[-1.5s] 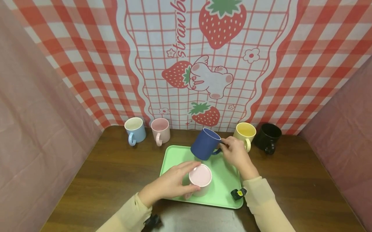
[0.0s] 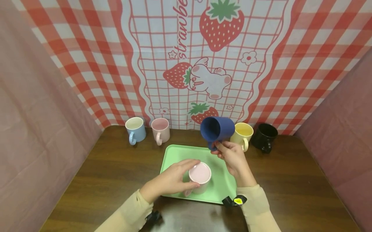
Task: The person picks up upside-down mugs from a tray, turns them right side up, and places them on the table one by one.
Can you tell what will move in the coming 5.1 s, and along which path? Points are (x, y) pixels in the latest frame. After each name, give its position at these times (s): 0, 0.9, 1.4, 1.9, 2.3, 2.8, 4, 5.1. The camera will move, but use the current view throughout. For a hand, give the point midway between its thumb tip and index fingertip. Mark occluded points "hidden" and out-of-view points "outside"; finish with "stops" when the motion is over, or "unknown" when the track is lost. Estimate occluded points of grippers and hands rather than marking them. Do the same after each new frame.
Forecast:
dark blue mug: (217, 130) (210, 130) (211, 131) (209, 131) (210, 133) (209, 132) (210, 131) (203, 126)
left hand: (203, 172) (204, 151) (208, 146) (209, 149) (211, 152) (210, 151) (210, 150) (202, 145)
right hand: (217, 143) (210, 147) (208, 147) (207, 149) (207, 150) (207, 150) (208, 150) (203, 170)

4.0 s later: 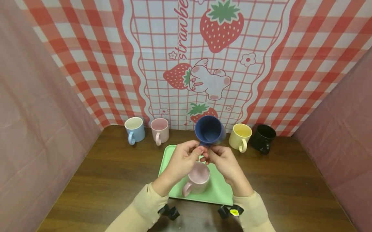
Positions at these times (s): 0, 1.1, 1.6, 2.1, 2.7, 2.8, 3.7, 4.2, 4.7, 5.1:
dark blue mug: (209, 131) (202, 127) (200, 127) (196, 126) (193, 126) (192, 126) (193, 128) (190, 131) stops
left hand: (209, 150) (202, 145) (200, 144) (197, 141) (195, 137) (194, 137) (195, 138) (194, 140) (194, 138) (194, 136)
right hand: (207, 150) (202, 170) stops

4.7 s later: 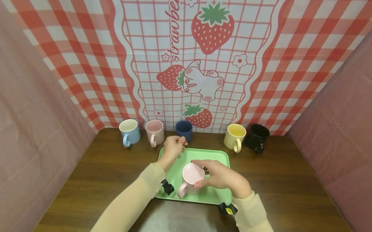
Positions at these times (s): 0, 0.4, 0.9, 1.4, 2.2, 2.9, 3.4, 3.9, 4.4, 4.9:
left hand: (189, 139) (189, 137) (187, 139) (185, 140) (181, 143) (182, 152) (181, 154) (181, 154) (181, 155) (184, 158)
right hand: (196, 172) (196, 172) (196, 172) (196, 172) (196, 172) (196, 173) (193, 173) (184, 174) (187, 178) (193, 184)

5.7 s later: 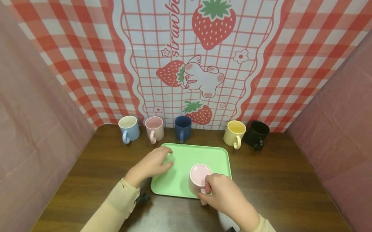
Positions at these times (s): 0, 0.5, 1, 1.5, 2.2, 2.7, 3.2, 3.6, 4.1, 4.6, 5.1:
pink mug: (200, 180) (201, 177) (202, 175) (202, 174) (200, 166) (200, 148) (201, 134) (200, 133) (199, 132) (196, 133) (196, 133)
left hand: (177, 156) (168, 161) (165, 163) (165, 163) (165, 163) (165, 164) (167, 160) (176, 152) (191, 150) (199, 151) (200, 152)
right hand: (208, 193) (217, 189) (218, 186) (220, 185) (219, 168) (219, 153) (211, 146) (204, 148) (201, 149) (198, 150) (196, 152)

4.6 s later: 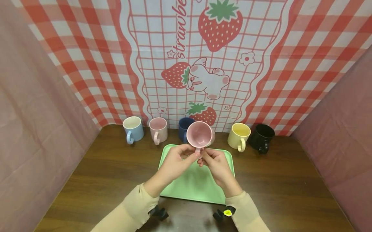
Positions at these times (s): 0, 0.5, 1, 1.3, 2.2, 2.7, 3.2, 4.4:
pink mug: (201, 135) (200, 135) (201, 135) (202, 135) (208, 127) (214, 130) (214, 131) hidden
left hand: (203, 153) (204, 154) (204, 154) (205, 153) (211, 142) (217, 139) (218, 140) unknown
right hand: (202, 152) (200, 154) (200, 154) (201, 153) (228, 170) (233, 182) (233, 183) unknown

